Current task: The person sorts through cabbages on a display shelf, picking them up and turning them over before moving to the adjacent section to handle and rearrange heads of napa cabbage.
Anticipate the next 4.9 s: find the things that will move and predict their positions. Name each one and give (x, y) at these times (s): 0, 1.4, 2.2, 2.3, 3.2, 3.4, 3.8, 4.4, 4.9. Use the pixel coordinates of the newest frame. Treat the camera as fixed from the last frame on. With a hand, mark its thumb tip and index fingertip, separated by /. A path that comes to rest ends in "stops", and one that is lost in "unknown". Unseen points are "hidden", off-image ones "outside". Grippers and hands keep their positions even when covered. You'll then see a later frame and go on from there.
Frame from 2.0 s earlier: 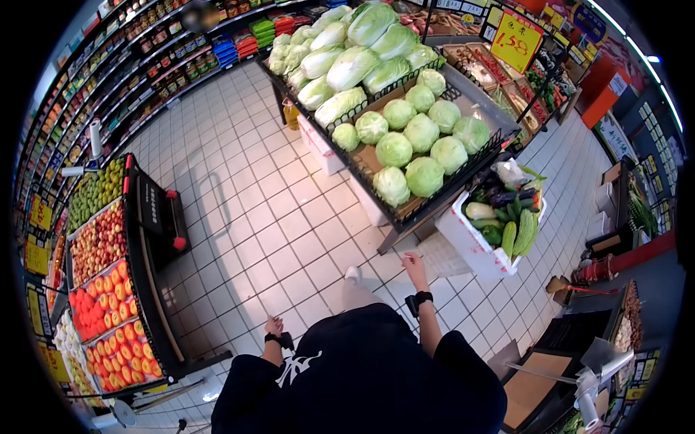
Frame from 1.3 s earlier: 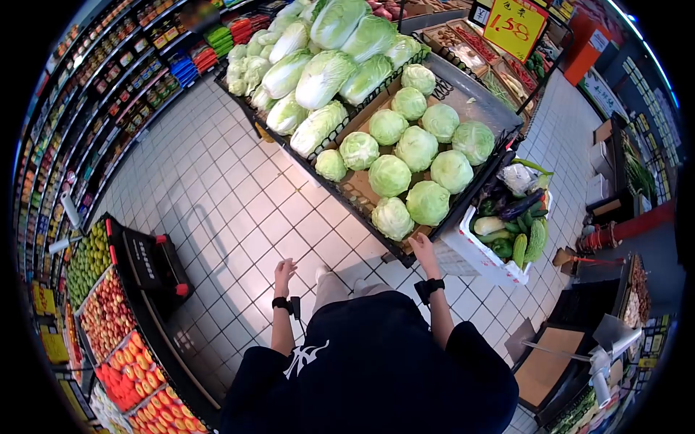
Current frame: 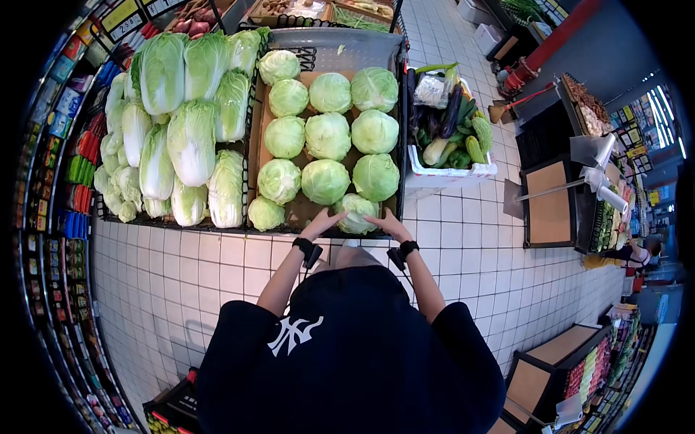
left hand: (347, 209)/(338, 203) (366, 168)/(361, 163) (374, 80)/(360, 60) (375, 83)/(363, 60) (384, 57)/(384, 69) (383, 59)/(383, 68) (381, 58)/(371, 59) (382, 60)/(369, 52) (372, 83)/(364, 74)
right hand: (365, 216)/(384, 206) (385, 179)/(380, 183) (394, 111)/(389, 93) (389, 102)/(390, 98) (386, 79)/(382, 85) (386, 74)/(382, 81) (384, 73)/(379, 78) (382, 77)/(376, 80) (391, 81)/(382, 89)

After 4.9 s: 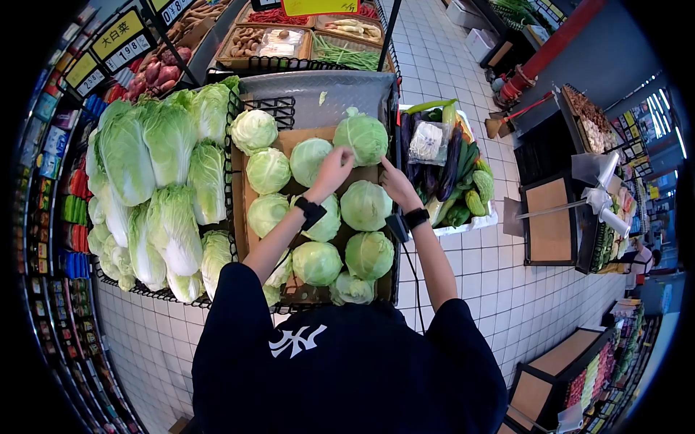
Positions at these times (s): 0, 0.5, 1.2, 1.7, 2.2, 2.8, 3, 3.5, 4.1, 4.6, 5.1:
smooth pale green cabbage: (366, 205) (367, 206) (366, 190) (367, 190) (367, 205) (367, 202) (365, 195) stops
small pale leafy cabbage: (353, 289) (353, 289) (353, 289) (353, 289) (353, 289) (353, 289) (353, 289) (353, 289) (352, 289) (356, 286) (369, 289)
left hand: (358, 160)/(349, 144) (370, 213)/(361, 172) (367, 203)/(359, 161) (371, 203)/(354, 164) (372, 238)/(370, 216) (368, 218)/(369, 209) (365, 206)/(365, 196) (363, 217)/(361, 205) (339, 287)/(340, 286) (347, 274)/(350, 278) (363, 280)/(353, 280)
right hand: (381, 154)/(371, 161) (382, 209)/(373, 213) (371, 194)/(369, 190) (384, 194)/(378, 194) (389, 264)/(385, 275) (377, 261)/(370, 258) (377, 254)/(371, 252) (373, 245)/(371, 239) stops

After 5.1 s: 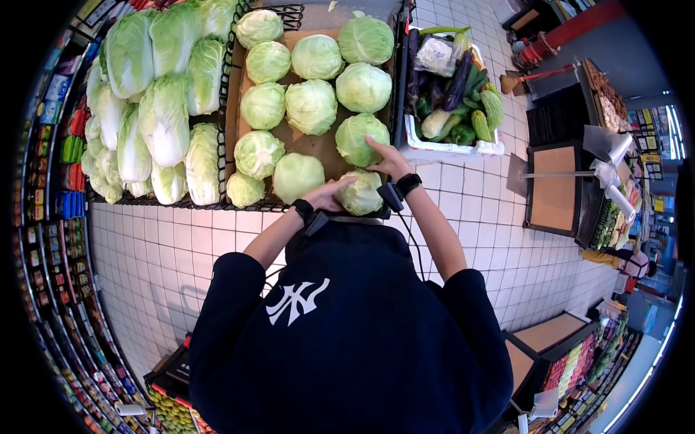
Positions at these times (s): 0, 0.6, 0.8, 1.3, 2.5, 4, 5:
left hand: (354, 174)/(345, 181) (351, 172)/(351, 180) (351, 168)/(358, 177) (355, 170)/(359, 178) (270, 179)/(271, 180) (290, 166)/(305, 172) (225, 170)/(228, 165)
right hand: (367, 134)/(367, 135) (368, 134)/(369, 139) (366, 135)/(370, 142) (368, 135)/(368, 139) (360, 156)/(370, 147) (302, 167)/(331, 160) (268, 167)/(283, 158)

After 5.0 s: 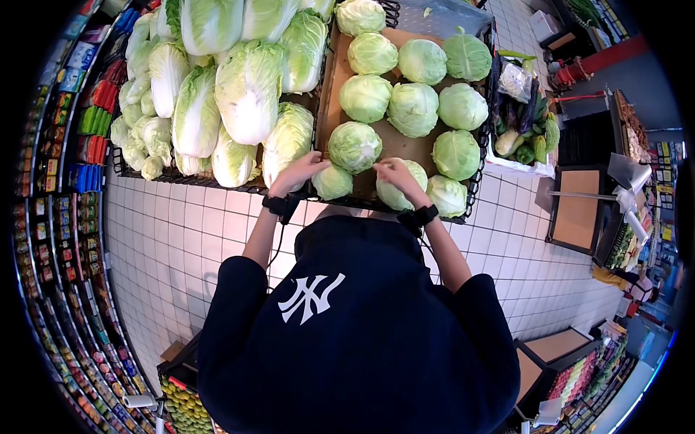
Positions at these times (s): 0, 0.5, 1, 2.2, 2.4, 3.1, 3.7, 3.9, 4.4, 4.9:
small oval green cabbage: (332, 181) (332, 181) (334, 185) (331, 183) (331, 183) (351, 191) (421, 148) (421, 150) (422, 151) (433, 67)
green and white cabbage: (355, 146) (355, 146) (355, 146) (353, 145) (353, 144) (352, 144) (355, 154) (353, 165) (353, 174) (353, 177)
left hand: (331, 158)/(324, 152) (348, 167)/(329, 141) (351, 167)/(332, 134) (353, 155)/(336, 120) (353, 151)/(340, 121) (350, 144)/(342, 124) (356, 163)/(342, 134) (354, 182)/(335, 139) (358, 184)/(333, 145) (354, 186)/(339, 152)
right hand: (376, 162)/(385, 155) (358, 157)/(360, 161) (338, 181)/(346, 179) (328, 174)/(331, 173) (328, 173)/(334, 177) (358, 172)/(349, 186) (439, 143)/(424, 143) (442, 144)/(426, 143) (442, 145)/(425, 144) (456, 61)/(444, 61)

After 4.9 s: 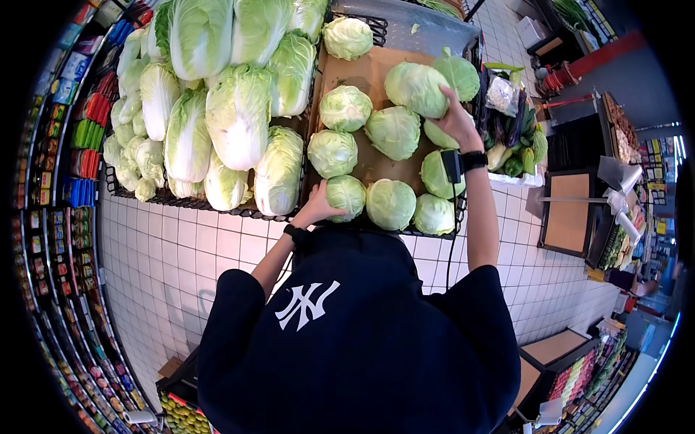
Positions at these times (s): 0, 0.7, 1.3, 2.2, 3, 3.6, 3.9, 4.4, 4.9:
small oval green cabbage: (420, 90) (423, 50) (411, 42) (399, 70) (405, 70) stops
large ruffled green cabbage: (393, 132) (399, 128) (394, 135) (388, 145) (388, 151) (387, 153) (398, 155) stops
left hand: (345, 210)/(329, 175) (417, 130)/(393, 94) (410, 139)/(392, 114) (402, 162)/(384, 131) (397, 157)/(372, 128) (402, 157)/(370, 133) (406, 152)/(383, 139) (398, 146)/(388, 143) (369, 110)/(367, 111)
right hand: (443, 84)/(431, 83) (437, 42)/(429, 43) (419, 33)/(412, 38) (393, 59)/(412, 63) (419, 136)/(415, 141) (414, 133)/(392, 144) (425, 129)/(411, 140) (421, 133)/(416, 143) (392, 117)/(395, 117)

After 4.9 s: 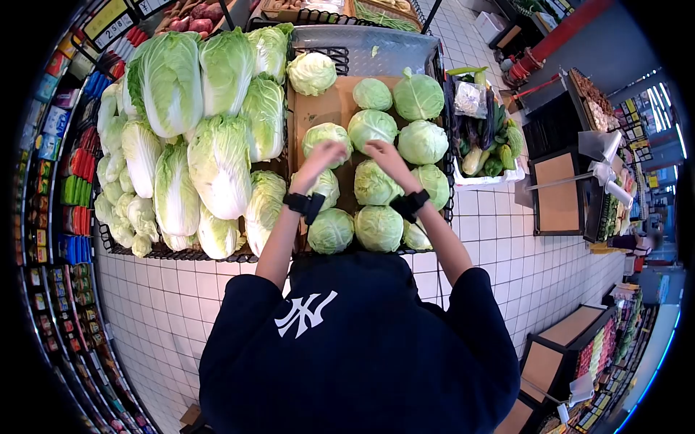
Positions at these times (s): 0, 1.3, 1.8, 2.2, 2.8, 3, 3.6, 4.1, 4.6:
whitish cabbage: (312, 74) (312, 74) (312, 74) (310, 72) (313, 75) (313, 79) (319, 103) stops
left hand: (342, 144)/(341, 144) (311, 123)/(297, 124) (311, 110)/(303, 121) (299, 71)/(301, 88) (300, 65)/(308, 70) (300, 68)/(308, 73) (306, 90)/(316, 94) (303, 95)/(309, 98) (301, 106)/(309, 106)
right hand: (365, 146)/(368, 144) (336, 124)/(330, 131) (330, 109)/(343, 133) (326, 57)/(342, 63) (319, 55)/(325, 58) (319, 58)/(327, 61) (329, 77)/(325, 82) (338, 81)/(339, 86) (368, 98)/(364, 95)

